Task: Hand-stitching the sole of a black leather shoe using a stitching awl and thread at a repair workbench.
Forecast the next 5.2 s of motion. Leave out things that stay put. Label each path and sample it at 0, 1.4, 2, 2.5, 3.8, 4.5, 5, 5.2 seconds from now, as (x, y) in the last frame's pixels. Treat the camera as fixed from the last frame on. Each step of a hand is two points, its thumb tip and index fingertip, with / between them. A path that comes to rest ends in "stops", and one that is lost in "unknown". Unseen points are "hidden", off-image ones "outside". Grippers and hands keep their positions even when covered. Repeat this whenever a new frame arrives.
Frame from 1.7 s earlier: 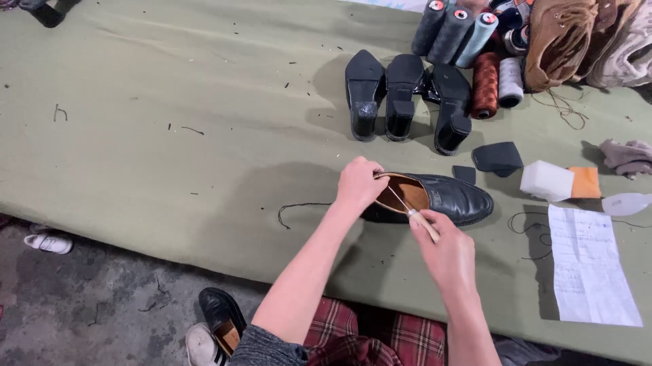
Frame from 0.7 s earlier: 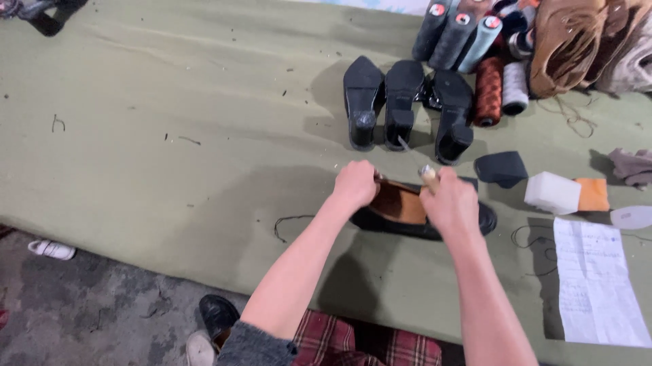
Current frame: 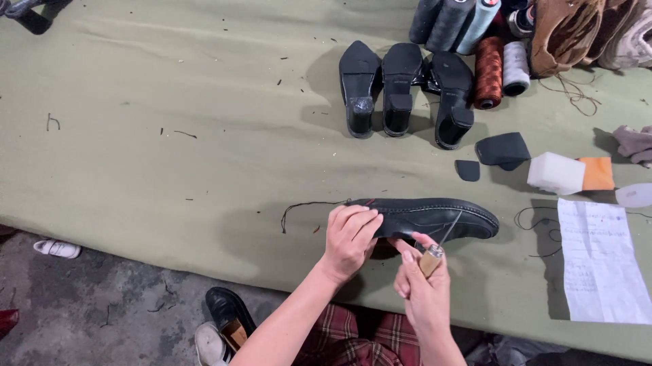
black leather loafer: (420, 219) (415, 229) (418, 230) (417, 230) (413, 210) (408, 195) (414, 219) (410, 226)
wooden-handled stitching awl: (435, 252) (424, 255) (425, 255) (427, 256) (425, 218) (421, 217) (432, 210) (424, 227)
left hand: (377, 233)/(380, 218) (363, 222)/(366, 236) (356, 227)/(360, 226) (343, 221)/(345, 219) (361, 248)/(353, 202) (347, 196)/(354, 186) (362, 203)/(371, 193) (360, 227)/(368, 215)
right hand: (405, 256)/(413, 237) (394, 253)/(405, 247) (394, 254)/(406, 247) (395, 254)/(406, 248) (393, 225)/(405, 208) (405, 221)/(409, 202) (411, 216)/(427, 222) (401, 222)/(417, 239)

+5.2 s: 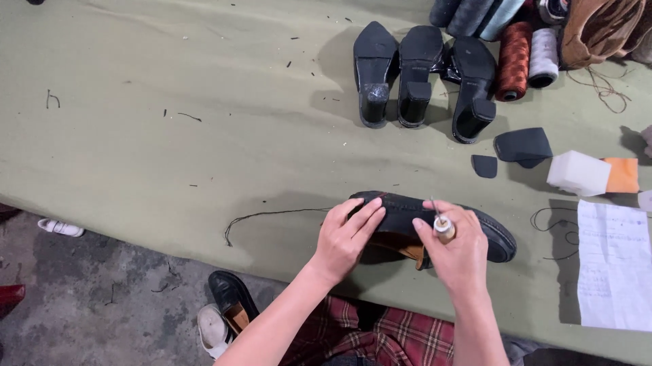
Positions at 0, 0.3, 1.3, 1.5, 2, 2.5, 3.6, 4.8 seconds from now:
black leather loafer: (428, 224) (425, 234) (425, 235) (425, 236) (427, 237) (425, 237) stops
wooden-handled stitching awl: (442, 225) (431, 253) (435, 254) (435, 255) (435, 256) (435, 256) (433, 238) (429, 249)
long black stitching thread: (265, 212) (265, 212) (265, 212) (265, 212) (265, 212) (265, 212) (259, 230) (282, 195)
left hand: (374, 222)/(383, 210) (379, 246)/(375, 226) (356, 218)/(362, 209) (363, 212)/(369, 218) (358, 219)/(363, 217) (333, 232)/(343, 207) (328, 211)/(335, 205) (271, 195)/(278, 192)
right hand: (418, 219)/(434, 237) (415, 238)/(429, 259) (420, 236)/(433, 259) (419, 237)/(432, 259) (420, 239)/(433, 262) (419, 239)/(431, 263) (416, 227)/(434, 246) (415, 233)/(429, 253)

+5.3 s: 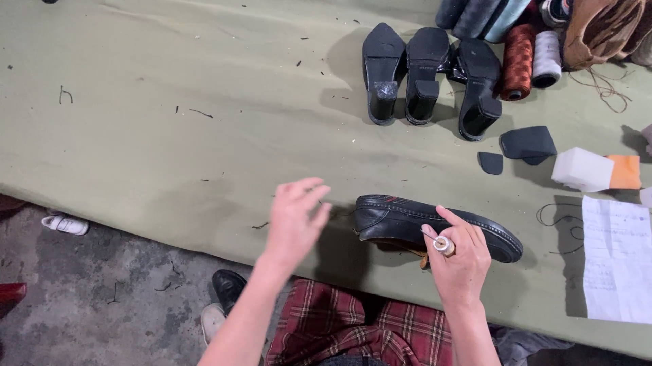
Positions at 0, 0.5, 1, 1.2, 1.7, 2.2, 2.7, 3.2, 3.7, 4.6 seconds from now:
black leather loafer: (436, 226) (437, 227) (442, 223) (444, 217) (443, 214) (445, 198) (442, 198) (441, 198) (443, 202) (440, 210)
wooden-handled stitching awl: (442, 244) (441, 244) (443, 232) (446, 213) (450, 200) (463, 208) (431, 219) (426, 219) (425, 223) (411, 226)
left hand: (327, 203)/(329, 190) (378, 216)/(381, 210) (383, 203)/(383, 202) (394, 200)/(397, 183) (387, 187)/(388, 192) (383, 170)/(384, 182) (383, 170)/(392, 180) (379, 190)/(384, 198) (382, 181)/(395, 183) (374, 192)/(392, 183)
right hand: (429, 225)/(443, 247) (427, 226)/(443, 247) (426, 217)/(445, 235) (430, 205)/(446, 221) (431, 198)/(449, 207) (445, 219)/(462, 205) (432, 231)/(437, 215) (424, 230)/(432, 214) (424, 235)/(431, 219) (412, 239)/(418, 219)

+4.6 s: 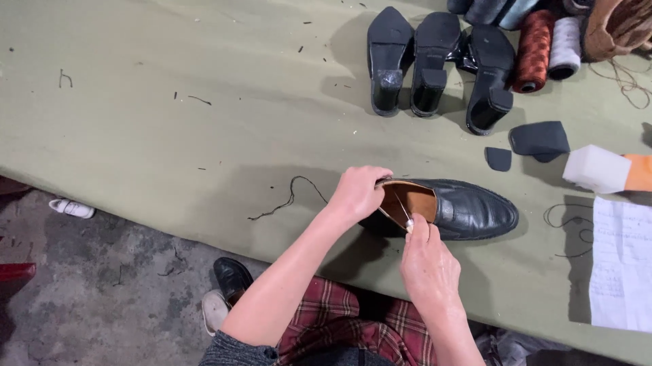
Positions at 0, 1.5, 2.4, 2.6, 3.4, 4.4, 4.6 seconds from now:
wooden-handled stitching awl: (410, 224) (401, 211) stops
right hand: (409, 237)/(417, 217) (402, 232)/(407, 212) (400, 229)/(401, 211) (400, 227)/(401, 210) (404, 231)/(402, 209) (398, 225)/(403, 213) (397, 226)/(402, 213)

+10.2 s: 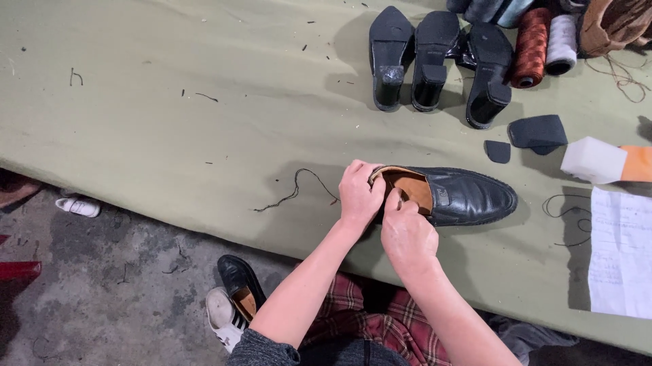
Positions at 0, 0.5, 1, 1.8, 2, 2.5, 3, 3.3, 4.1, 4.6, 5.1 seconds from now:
black leather loafer: (439, 196) (445, 184) (439, 190) (443, 205) (445, 209) (442, 211) (440, 211) (440, 208) (440, 190) stops
wooden-handled stitching awl: hidden hidden hidden (401, 224) (401, 231) (400, 242) (403, 248) (394, 235) (406, 196) (405, 191) hidden
left hand: (378, 177)/(383, 170) (374, 176)/(382, 174) (381, 173)/(386, 171) (386, 201)/(398, 195) (386, 207)/(398, 201) (387, 208)/(394, 212) (387, 209)/(394, 212) (386, 208)/(394, 208) (381, 170)/(390, 170) (378, 167)/(388, 166) (381, 166)/(383, 169)
right hand: (403, 217)/(402, 191) (397, 197)/(399, 196) (399, 197)/(399, 186) (398, 230)/(402, 212) (397, 236)/(404, 220) (394, 246)/(403, 230) (398, 246)/(406, 232) (390, 240)/(393, 226) (405, 200)/(410, 188) (405, 202)/(414, 193) (406, 207)/(408, 188)

